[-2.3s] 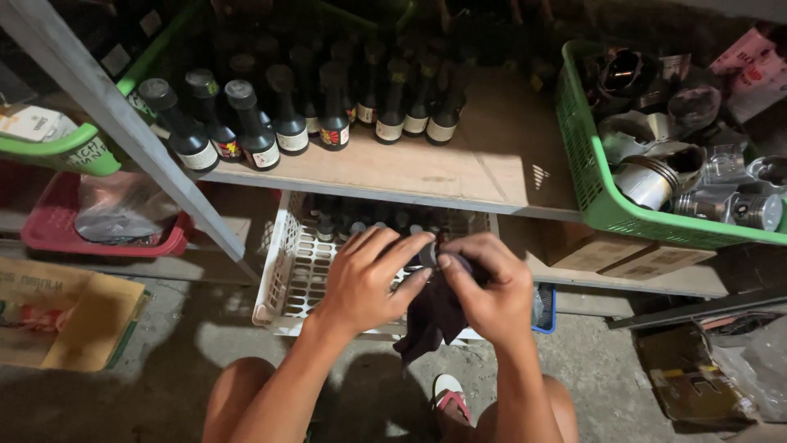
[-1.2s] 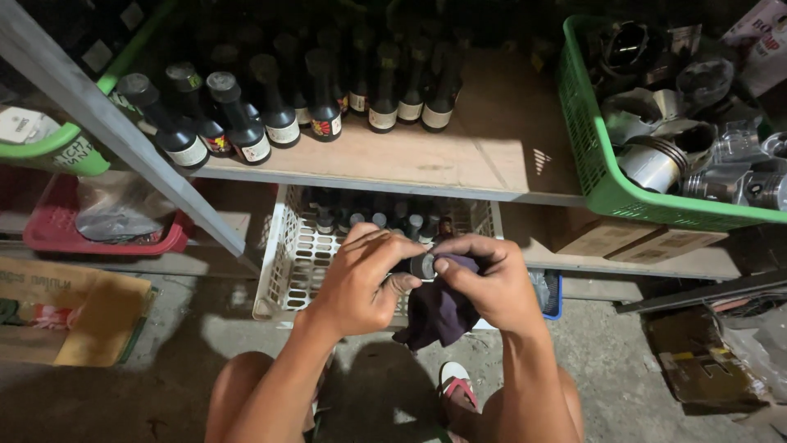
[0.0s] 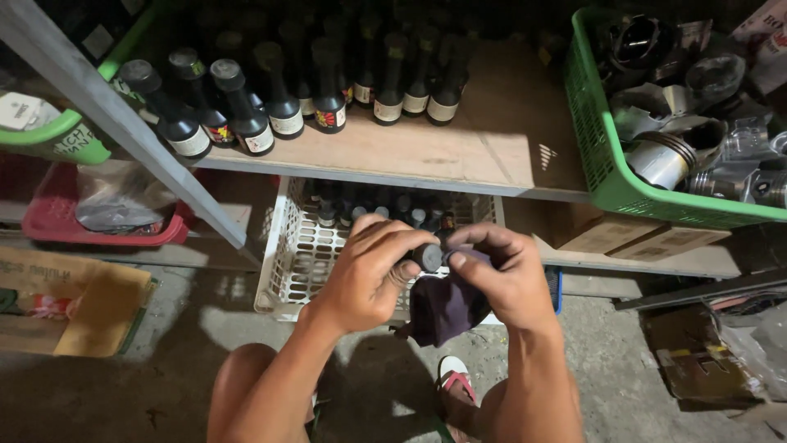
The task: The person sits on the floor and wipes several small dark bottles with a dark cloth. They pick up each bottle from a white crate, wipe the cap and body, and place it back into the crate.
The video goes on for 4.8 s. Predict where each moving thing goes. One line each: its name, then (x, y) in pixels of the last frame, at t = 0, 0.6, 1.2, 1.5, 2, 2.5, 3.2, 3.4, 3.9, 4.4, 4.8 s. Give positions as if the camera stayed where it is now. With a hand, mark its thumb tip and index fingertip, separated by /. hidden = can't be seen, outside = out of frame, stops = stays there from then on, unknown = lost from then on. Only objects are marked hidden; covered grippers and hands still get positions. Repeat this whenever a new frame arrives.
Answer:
small dark bottle with grey cap: (418, 256) (416, 263) (415, 272) (419, 276) (413, 294) (407, 304) (413, 253) (411, 248) (414, 250) (418, 253) (421, 259)
left hand: (423, 270)/(438, 238) (427, 276)/(426, 246) (422, 279)/(431, 258) (414, 273)/(433, 265) (415, 275)/(425, 301) (414, 278)/(414, 319) (423, 260)/(443, 240) (434, 267)/(435, 225) (431, 252)/(423, 229) (419, 236)/(421, 243) (438, 266)/(427, 247)
right hand: (452, 263)/(452, 246) (452, 270)/(451, 254) (447, 281)/(446, 266) (447, 281)/(445, 266) (441, 282)/(443, 271) (433, 292)/(434, 279) (469, 239)/(466, 230) (462, 249)/(463, 235) (445, 261)/(449, 248) (441, 260)/(448, 246) (449, 263)/(453, 248)

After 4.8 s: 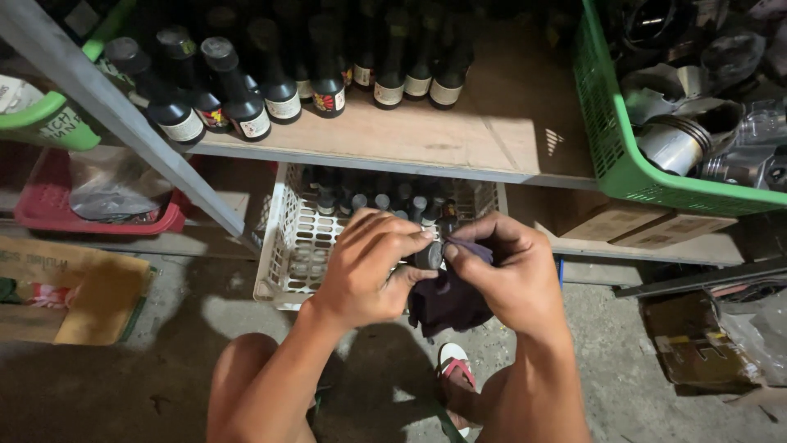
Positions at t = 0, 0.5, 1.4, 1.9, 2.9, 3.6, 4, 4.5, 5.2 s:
small dark bottle with grey cap: (421, 256) (426, 270) (419, 275) (416, 271) (416, 272) (410, 248) (407, 248) (407, 244) (407, 238)
dark purple cloth: (450, 298) (457, 300) (449, 299) (449, 299) (451, 297) (448, 295) (435, 294) (433, 295) (426, 291)
left hand: (439, 263)/(427, 243) (444, 283)/(445, 252) (430, 288)/(428, 264) (430, 288)/(429, 257) (433, 290)/(426, 261) (435, 265)/(429, 232) (429, 262)/(428, 229) (419, 247)/(420, 227) (407, 225)/(416, 223)
right hand: (450, 258)/(453, 243) (455, 260)/(461, 245) (447, 272)/(451, 258) (450, 273)/(453, 264) (450, 275)/(452, 268) (458, 267)/(458, 256) (431, 251)/(436, 243) (435, 251)/(430, 244) (430, 238)/(431, 237)

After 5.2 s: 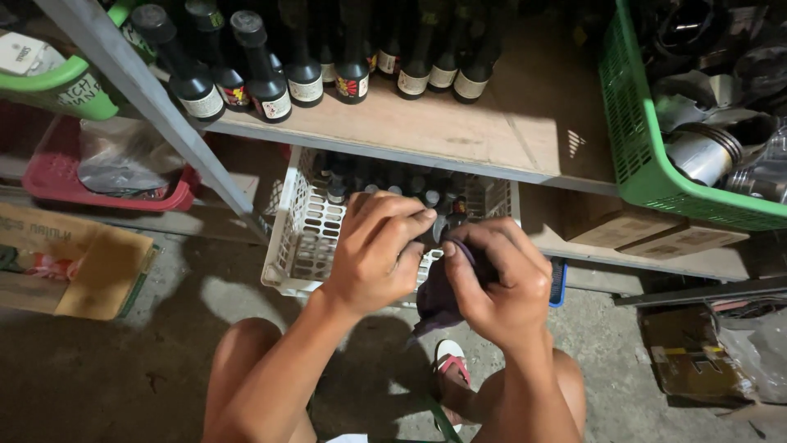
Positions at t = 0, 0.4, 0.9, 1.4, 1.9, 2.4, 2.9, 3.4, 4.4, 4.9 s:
small dark bottle with grey cap: (425, 235) (425, 236) (427, 236) (429, 235) (429, 238) (424, 242) (431, 245) (430, 247) (436, 251) (437, 252)
left hand: (426, 222)/(436, 220) (420, 218)/(430, 226) (419, 214)/(431, 226) (426, 220)/(433, 226) (446, 241)/(433, 228) (434, 234)/(429, 229) (443, 249)/(438, 226) (441, 239)/(435, 231) (427, 229)/(443, 239) (438, 236)/(443, 241)
right hand: (450, 237)/(450, 236) (448, 245)/(448, 242) (445, 242)/(446, 241) (451, 235)/(450, 232) (471, 236)/(462, 227) (458, 256)/(464, 240) (452, 252)/(456, 245) (454, 253)/(463, 244) (463, 253)/(464, 256) (463, 257)/(473, 244)

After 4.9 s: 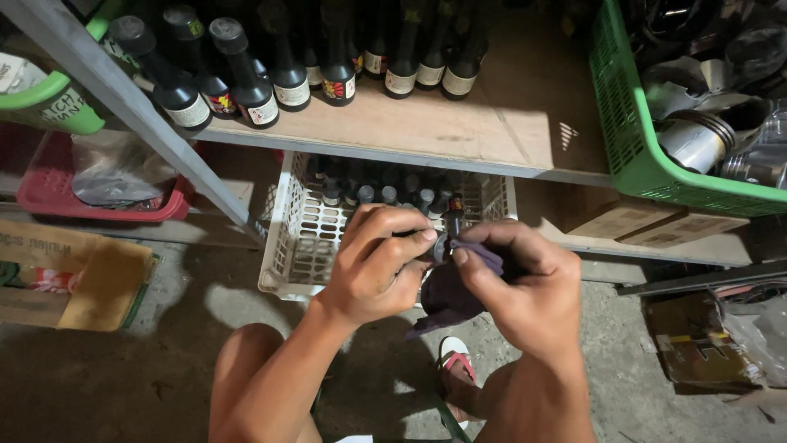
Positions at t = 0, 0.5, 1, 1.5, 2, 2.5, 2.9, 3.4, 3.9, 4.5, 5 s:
left hand: (428, 233)/(433, 238) (424, 234)/(438, 246) (428, 232)/(435, 241) (433, 248)/(421, 219) (431, 248)/(425, 235) (417, 233)/(421, 227) (418, 241)/(426, 224) (430, 240)/(419, 224) (420, 238)/(425, 230) stops
right hand: (454, 254)/(464, 241) (454, 247)/(457, 248) (452, 251)/(454, 249) (475, 257)/(482, 230) (457, 252)/(463, 234) (447, 257)/(448, 241) (455, 246)/(455, 231) (454, 260)/(453, 242) (451, 261)/(454, 246) (453, 253)/(457, 240) (458, 260)/(458, 245)

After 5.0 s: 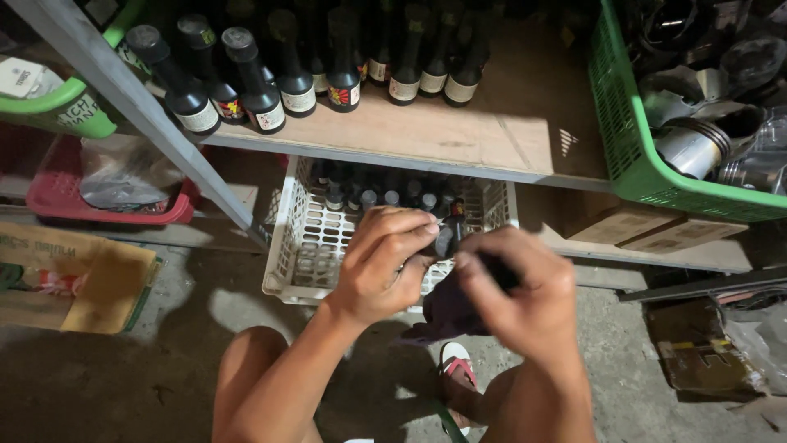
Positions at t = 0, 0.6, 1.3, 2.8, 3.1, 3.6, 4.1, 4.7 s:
dark purple cloth: (451, 304) (449, 304) (455, 297) (460, 303) (459, 302) (468, 294) (457, 300) (468, 286)
left hand: (426, 244)/(433, 233) (429, 233)/(437, 235) (445, 243)/(440, 234) (438, 240)/(445, 243) (437, 240)/(444, 240) (449, 247)/(438, 232) (436, 238)/(438, 224) (435, 238)/(449, 206)
right hand: (462, 263)/(461, 249) (455, 258)/(456, 256) (477, 236)/(474, 231) (469, 242)/(468, 240) (464, 249)/(464, 246) (480, 238)/(477, 236) (455, 254)/(455, 251) (498, 242)/(491, 220)

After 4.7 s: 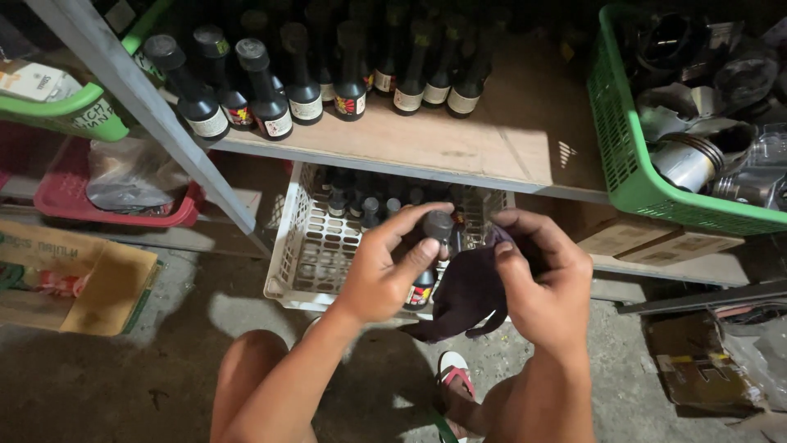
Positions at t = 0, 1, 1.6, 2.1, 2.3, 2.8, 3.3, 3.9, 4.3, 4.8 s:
small dark bottle with grey cap: (425, 262) (431, 259) (433, 260) (439, 255) (443, 251) (451, 247) (451, 244) (459, 250) (456, 249) (447, 246)
dark purple cloth: (469, 290) (461, 295) (452, 300) (450, 302) (450, 300) (454, 301) (451, 300) (451, 307) (452, 307) (447, 302)
left hand: (436, 243)/(451, 212) (424, 220)/(443, 226) (437, 222)/(445, 220) (446, 234)/(454, 230) (447, 242)/(448, 232) (449, 249)/(444, 217) (451, 252)/(455, 216) (451, 256)/(453, 218) (459, 262)/(457, 215) (442, 236)/(445, 211)
right hand: (498, 247)/(490, 226) (462, 233)/(467, 228) (458, 239)/(462, 231) (460, 235)/(466, 233) (465, 234)/(472, 231) (469, 233)/(482, 230) (465, 236)/(477, 234) (475, 229)/(485, 231) (472, 231)/(484, 232) (459, 226)/(470, 223)

